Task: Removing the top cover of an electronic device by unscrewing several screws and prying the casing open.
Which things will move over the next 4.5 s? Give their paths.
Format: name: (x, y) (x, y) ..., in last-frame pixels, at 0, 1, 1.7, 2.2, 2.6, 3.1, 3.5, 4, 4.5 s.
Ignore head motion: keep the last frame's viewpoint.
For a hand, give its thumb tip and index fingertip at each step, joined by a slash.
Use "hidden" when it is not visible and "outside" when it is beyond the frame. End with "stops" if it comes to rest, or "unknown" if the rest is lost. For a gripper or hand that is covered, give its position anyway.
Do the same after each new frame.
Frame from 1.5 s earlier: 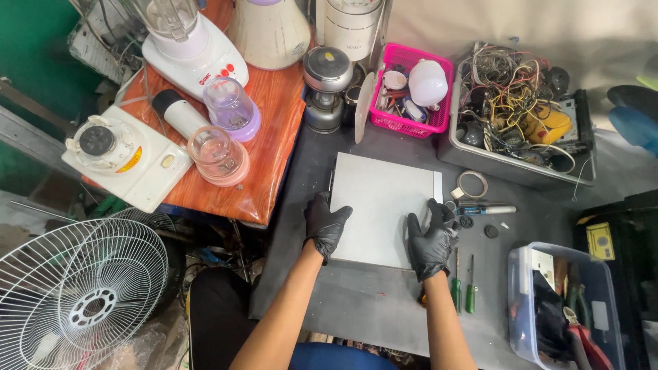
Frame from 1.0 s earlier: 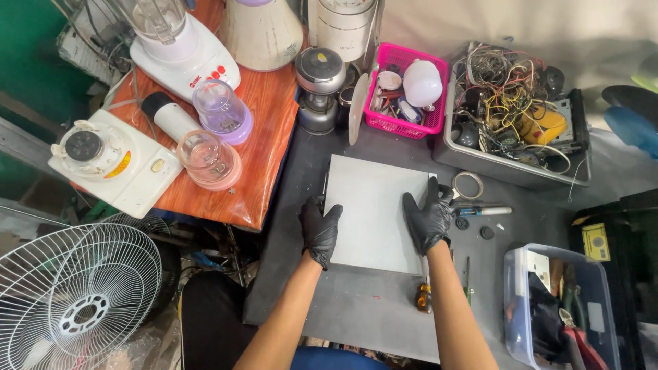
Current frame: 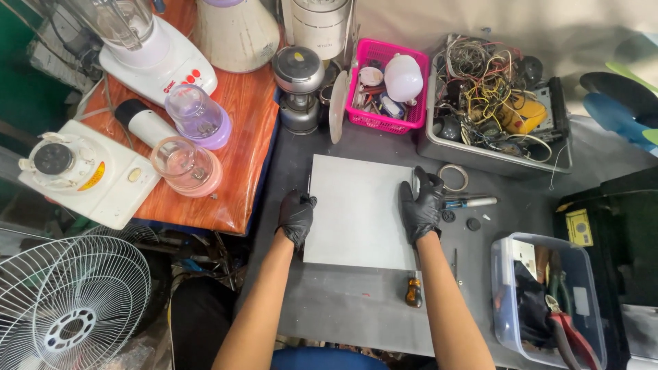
left hand: (313, 198)/(309, 201) (324, 198)/(310, 199) (323, 209)/(309, 198) (330, 207)/(308, 187) (319, 195)/(310, 191) stops
right hand: (406, 184)/(418, 169) (384, 210)/(399, 184) (383, 210)/(399, 183) (382, 210)/(397, 184) (378, 213)/(396, 186) (392, 212)/(402, 189) (402, 209)/(412, 190) (400, 197)/(411, 177) (414, 194)/(416, 176)

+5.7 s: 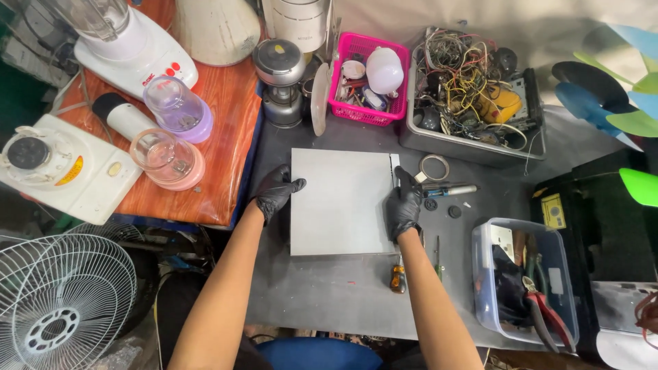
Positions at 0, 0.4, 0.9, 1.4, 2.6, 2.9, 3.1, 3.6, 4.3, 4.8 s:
silver DVD player body: (345, 202) (346, 203) (348, 203) (349, 204) (351, 206) (352, 208) (351, 209) (345, 208) (325, 214) (347, 219)
gray metal top cover: (342, 201) (343, 202) (344, 202) (346, 203) (348, 204) (349, 206) (348, 207) (341, 206) (322, 210) (345, 212)
left hand: (309, 182)/(297, 182) (309, 181)/(300, 180) (304, 186)/(295, 183) (303, 187)/(282, 178) (299, 223)/(281, 223) (324, 243)/(293, 238) (352, 249)/(322, 247) (352, 236)/(321, 246) (318, 244)/(304, 233) (311, 231)/(297, 210)
right hand: (400, 189)/(396, 169) (401, 190)/(396, 169) (402, 192)/(398, 171) (399, 194)/(410, 176) (384, 221)/(399, 220) (370, 228)/(383, 233) (379, 228)/(383, 224) (382, 218)/(383, 213) (387, 199)/(389, 199) (401, 247)/(398, 240)

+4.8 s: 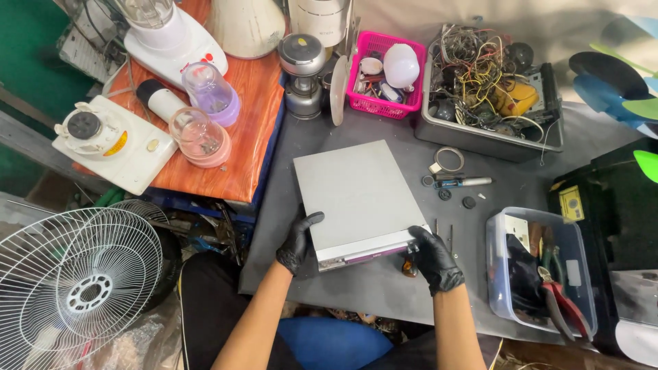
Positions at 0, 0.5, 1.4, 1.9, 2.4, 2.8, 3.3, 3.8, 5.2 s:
silver DVD player body: (360, 203) (364, 198) (377, 187) (370, 186) (363, 186) (361, 182) (358, 182) (361, 189) (361, 187)
gray metal top cover: (358, 196) (364, 191) (381, 182) (374, 182) (367, 183) (366, 179) (362, 180) (365, 188) (366, 185)
left hand: (324, 212)/(312, 194) (328, 198)/(328, 187) (356, 223)/(321, 223) (353, 214)/(341, 203) (330, 203)/(310, 185) (314, 186)/(302, 173) (313, 189)/(303, 177) (316, 201)/(300, 187) (373, 234)/(393, 225)
right hand: (411, 233)/(409, 226) (415, 214)/(411, 206) (402, 221)/(400, 223) (408, 191)/(412, 195) (426, 204)/(426, 200) (411, 219)/(413, 213) (395, 233)/(413, 219) (388, 243)/(414, 221) (393, 241)/(431, 216)

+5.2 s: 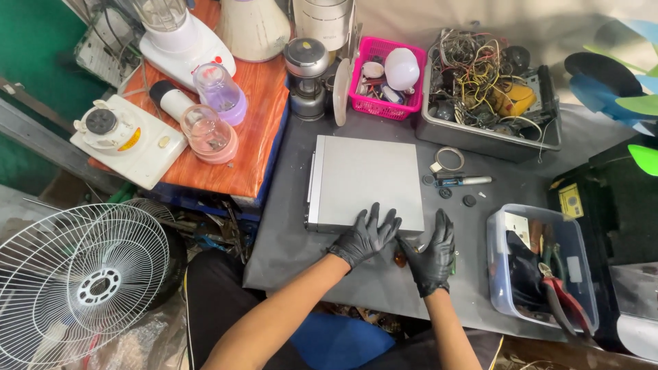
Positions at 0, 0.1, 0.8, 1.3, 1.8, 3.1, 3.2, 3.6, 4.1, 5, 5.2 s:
left hand: (377, 231)/(397, 221) (378, 232)/(396, 223) (347, 222)/(368, 212) (321, 233)/(320, 197) (322, 233)/(324, 199) (317, 233)/(324, 198) (319, 232)/(323, 197) (322, 235)/(322, 200) (324, 235)/(326, 194) stops
right hand: (397, 236)/(434, 211) (391, 241)/(426, 208) (391, 242)/(390, 207) (384, 240)/(380, 210) (337, 230)/(329, 205) (355, 225)/(341, 211) (357, 223)/(341, 211) (360, 230)/(351, 214) (368, 230)/(356, 208) (365, 233)/(363, 202) (353, 234)/(345, 203)

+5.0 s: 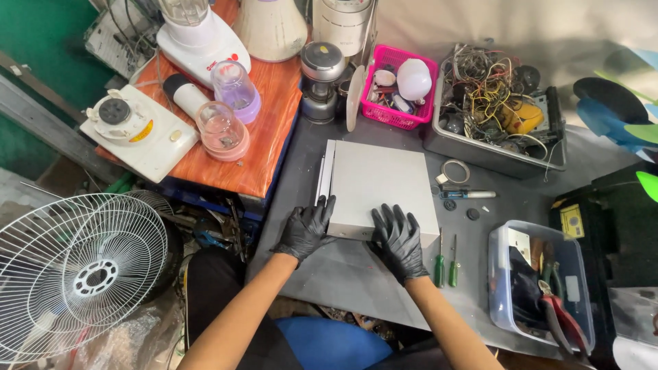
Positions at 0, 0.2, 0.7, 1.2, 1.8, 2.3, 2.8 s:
silver DVD player body: (377, 192) (376, 193) (372, 195) (372, 196) (368, 194) (368, 196) (363, 202)
gray metal top cover: (382, 190) (382, 191) (387, 191) (386, 191) (385, 190) (387, 190) (398, 179)
left hand: (330, 241)/(333, 200) (332, 243)/(332, 199) (328, 245)/(325, 212) (327, 242)/(323, 212) (328, 245)/(325, 216) (331, 247)/(327, 216) (332, 247)/(329, 212)
right hand: (370, 242)/(371, 211) (357, 242)/(353, 210) (369, 245)/(363, 209) (369, 243)/(364, 208) (370, 246)/(368, 208) (372, 245)/(370, 210) (395, 236)/(397, 198)

